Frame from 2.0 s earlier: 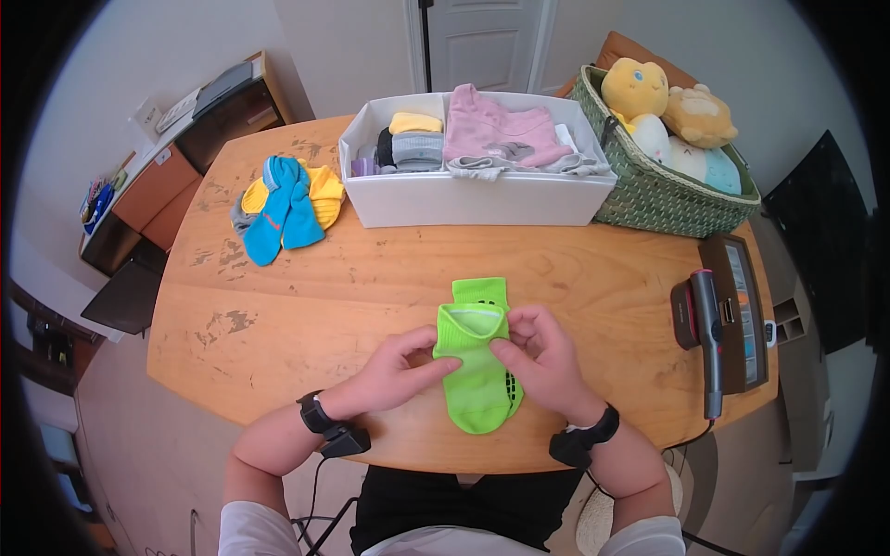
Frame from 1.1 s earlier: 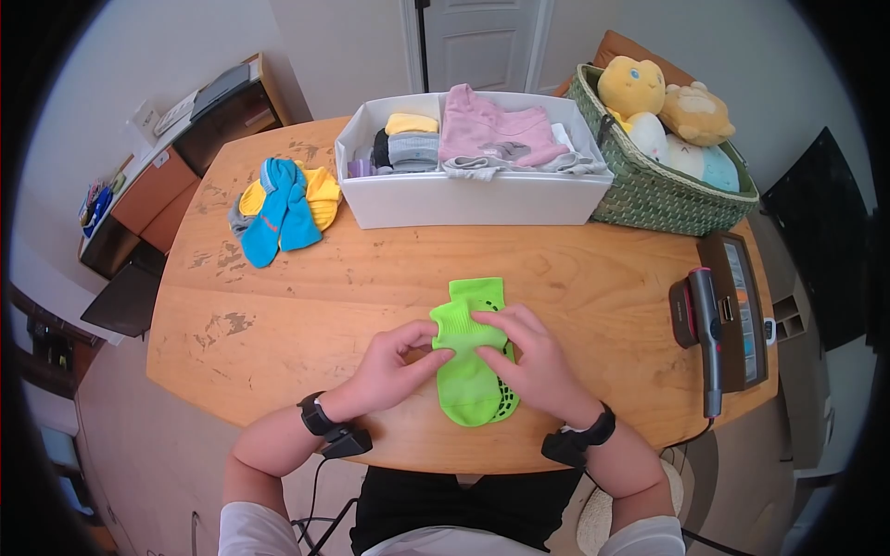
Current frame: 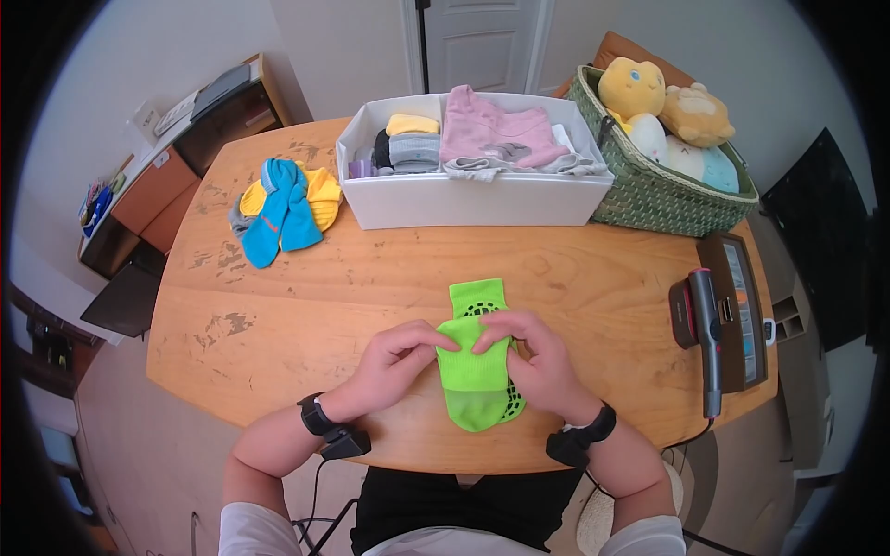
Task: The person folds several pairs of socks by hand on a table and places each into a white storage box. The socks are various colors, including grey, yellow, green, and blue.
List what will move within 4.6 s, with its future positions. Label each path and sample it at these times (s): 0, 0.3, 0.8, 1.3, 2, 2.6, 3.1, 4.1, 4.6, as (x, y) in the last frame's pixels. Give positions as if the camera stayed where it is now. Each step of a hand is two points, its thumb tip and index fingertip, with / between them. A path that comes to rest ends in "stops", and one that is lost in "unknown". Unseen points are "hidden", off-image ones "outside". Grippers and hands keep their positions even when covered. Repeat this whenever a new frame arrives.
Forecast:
neon green sock: (473, 373) (467, 366) (461, 360) (493, 355) (486, 362) (486, 363) (485, 356) stops
neon green sock: (480, 302) (480, 302) (480, 302) (480, 302) (480, 302) (480, 302) (476, 286) (478, 282) (487, 285)
left hand: (434, 349)/(453, 347) (432, 346)/(448, 340) (435, 345)/(435, 336) (440, 367)/(448, 352) (436, 352)/(444, 335) (438, 351)/(444, 336) (433, 350)/(446, 334) (458, 407)/(460, 395) (454, 408)/(455, 400)
right hand: (504, 349)/(483, 322) (508, 344)/(488, 352) (483, 350)/(481, 303) (509, 328)/(504, 312) (497, 343)/(493, 335) (499, 353)/(501, 344) (495, 343)/(498, 328) stops

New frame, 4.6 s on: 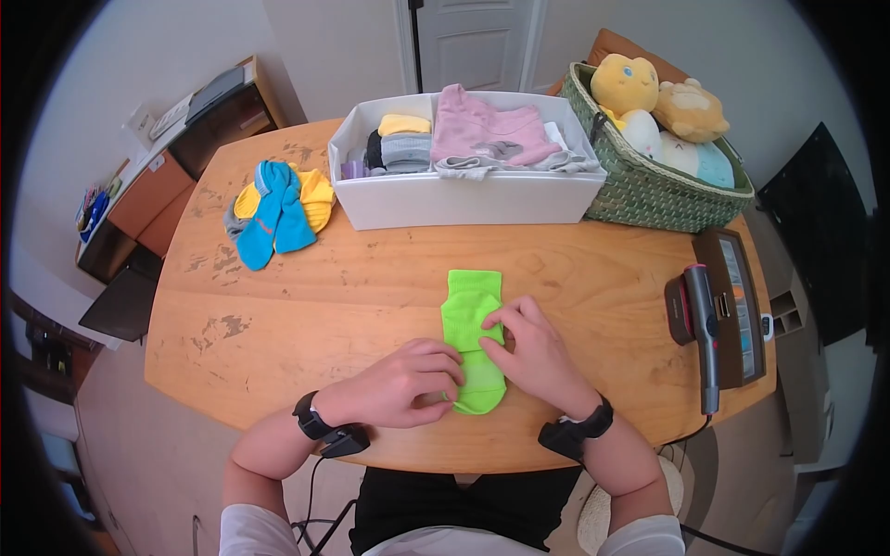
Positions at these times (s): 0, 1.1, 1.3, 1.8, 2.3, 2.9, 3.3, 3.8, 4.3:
neon green sock: (474, 353) (469, 355) (468, 356) (466, 342) (468, 332) (468, 316) (466, 320) stops
neon green sock: (474, 284) (478, 286) (477, 285) (477, 274) (475, 266) stops
left hand: (448, 407)/(448, 399) (445, 418)/(453, 401) (445, 417)/(455, 405) (442, 400)/(451, 392) (435, 386)/(451, 381) (437, 364)/(443, 349) (450, 367)/(449, 355) (453, 365)/(450, 362) (453, 366)/(449, 366)
right hand: (487, 343)/(493, 328) (489, 334)/(490, 319) (485, 340)/(477, 329) (489, 328)/(480, 312) (495, 337)/(483, 315) (477, 369)/(473, 350) (477, 367)/(490, 357) stops

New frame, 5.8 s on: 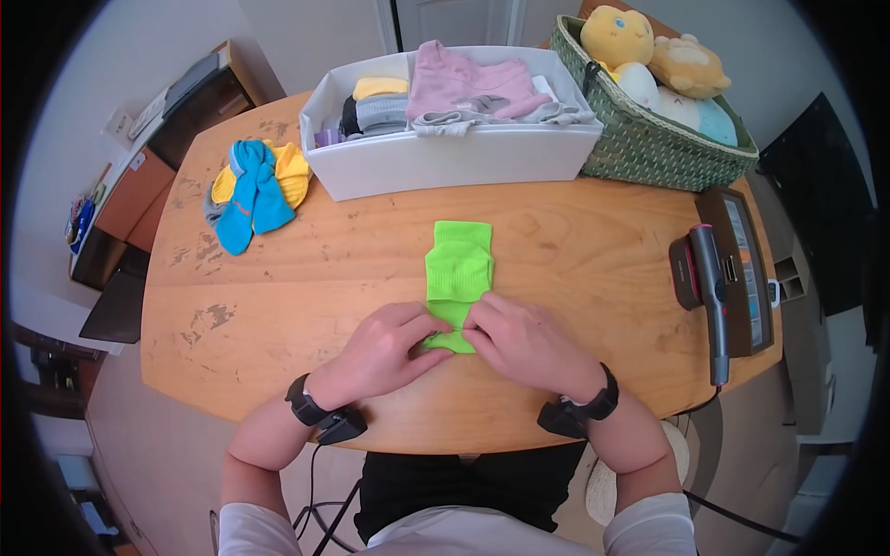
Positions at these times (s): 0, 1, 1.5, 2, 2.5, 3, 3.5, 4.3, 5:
neon green sock: (455, 295) (458, 298) (458, 306) (463, 317) (465, 317) (465, 314) (461, 315) (446, 282) (446, 277)
neon green sock: (463, 234) (461, 234) (460, 236) (459, 248) (461, 248) (461, 245) (463, 247) (446, 216) (444, 216)
left hand: (444, 354)/(443, 334) (440, 358)/(446, 350) (446, 378)/(444, 372) (453, 392)/(450, 386) (453, 395)/(447, 388) (452, 387)/(458, 376) (450, 383)/(456, 373) (438, 354)/(441, 346) (434, 345)/(435, 336)
right hand: (471, 333)/(480, 328) (468, 347)/(467, 338) (485, 282)/(492, 252) (480, 266)/(489, 261) (483, 260)/(493, 259) (484, 263)/(494, 255) (491, 320)/(490, 305) (488, 340)/(464, 323) (467, 339)/(468, 333)

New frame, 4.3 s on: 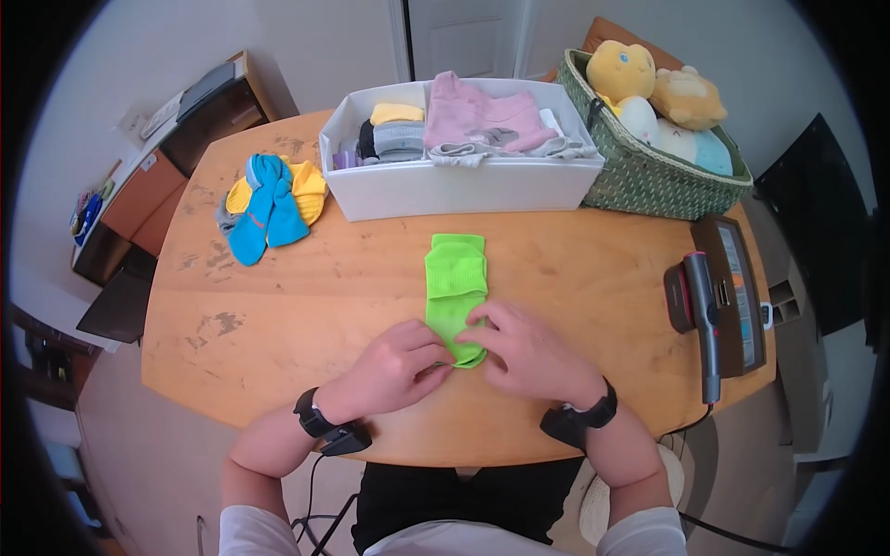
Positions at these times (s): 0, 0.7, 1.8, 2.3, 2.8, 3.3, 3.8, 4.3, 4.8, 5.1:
neon green sock: (455, 303) (455, 299) (453, 304) (454, 307) (453, 305) (457, 309) (456, 307) (458, 314) (461, 318) (451, 327)
neon green sock: (458, 242) (455, 242) (452, 251) (451, 250) (450, 250) (458, 258) (457, 259) (463, 270) (469, 275) (457, 288)
left hand: (444, 370)/(448, 363) (441, 362)/(443, 353) (446, 362)/(443, 355) (442, 354)/(441, 345) (443, 355)/(439, 343) (444, 357)/(442, 344) (441, 359)/(438, 343) (439, 357)/(438, 339) (449, 359)/(446, 337) (442, 364)/(438, 344)
right hand: (492, 358)/(470, 341) (473, 357)/(474, 351) (469, 359)/(478, 351) (471, 361)/(476, 350) (473, 355)/(477, 340) (475, 354)/(480, 341) (474, 357)/(480, 341) (474, 356)/(474, 339) (475, 357)/(484, 342) (469, 365)/(471, 345)

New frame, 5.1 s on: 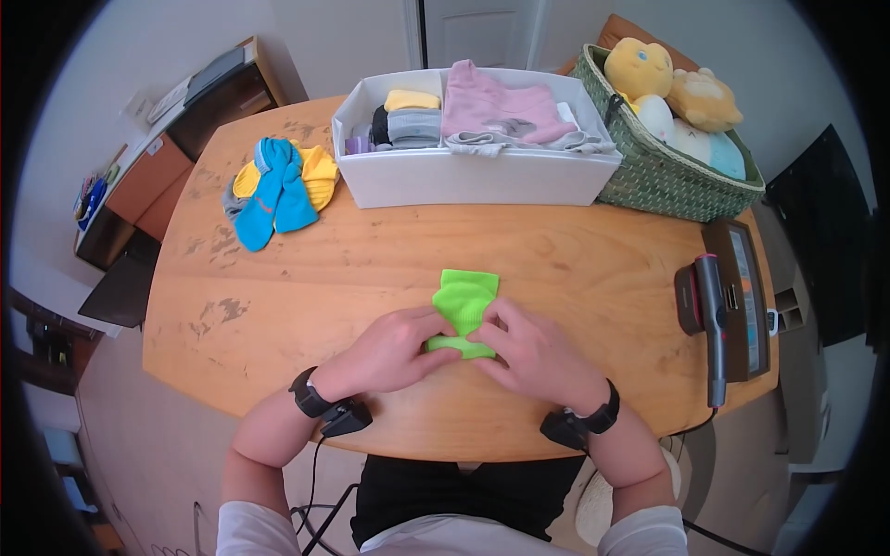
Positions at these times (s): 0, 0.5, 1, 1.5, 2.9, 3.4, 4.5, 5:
neon green sock: (463, 320) (468, 322) (465, 326) (465, 335) (463, 353) (465, 356) (453, 342) (462, 336)
neon green sock: (470, 279) (472, 285) (468, 293) (467, 304) (461, 346) (460, 346) (450, 339) (460, 331)
left hand: (453, 357)/(448, 336) (458, 354)/(458, 331) (455, 351)/(452, 327) (455, 354)/(453, 329) (451, 328)/(453, 324) (443, 324)/(444, 320) (463, 355)/(468, 314) (469, 352)/(473, 308)
right hand: (480, 359)/(482, 339) (482, 355)/(492, 335) (484, 355)/(480, 328) (482, 358)/(478, 330) (483, 365)/(481, 339) (478, 367)/(483, 342) (477, 359)/(473, 350) (495, 342)/(486, 310)

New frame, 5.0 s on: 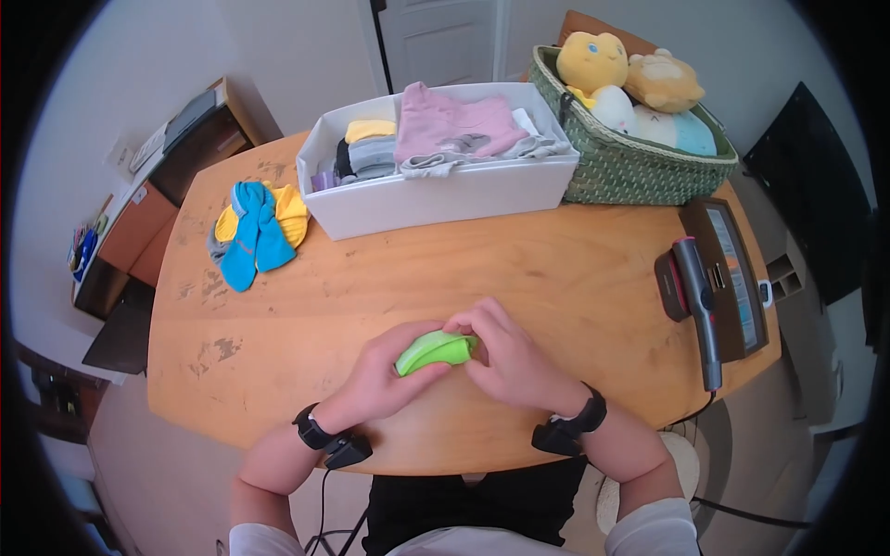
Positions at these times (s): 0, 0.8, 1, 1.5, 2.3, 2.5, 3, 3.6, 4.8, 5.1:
neon green sock: (435, 353) (429, 341) (433, 355) (444, 342) (431, 362) (436, 381) (439, 354) (434, 352) (335, 145) (370, 161)
neon green sock: (432, 349) (429, 341) (433, 355) (441, 339) (427, 359) (428, 375) (438, 355) (433, 353) (335, 145) (370, 161)
left hand: (444, 368)/(443, 326) (429, 361)/(439, 329) (436, 373)/(434, 333) (414, 352)/(428, 323) (393, 352)/(391, 344) (392, 344)/(396, 347) (403, 352)/(411, 332) (426, 371)/(425, 344) (340, 170)/(329, 141) (355, 170)/(354, 155)
right hand: (468, 355)/(454, 327) (463, 353)/(461, 323) (448, 373)/(442, 330) (461, 352)/(456, 321) (460, 357)/(437, 344) (461, 377)/(444, 362) (454, 373)/(456, 336) (443, 367)/(445, 342) (462, 337)/(463, 311) (463, 339)/(464, 316)

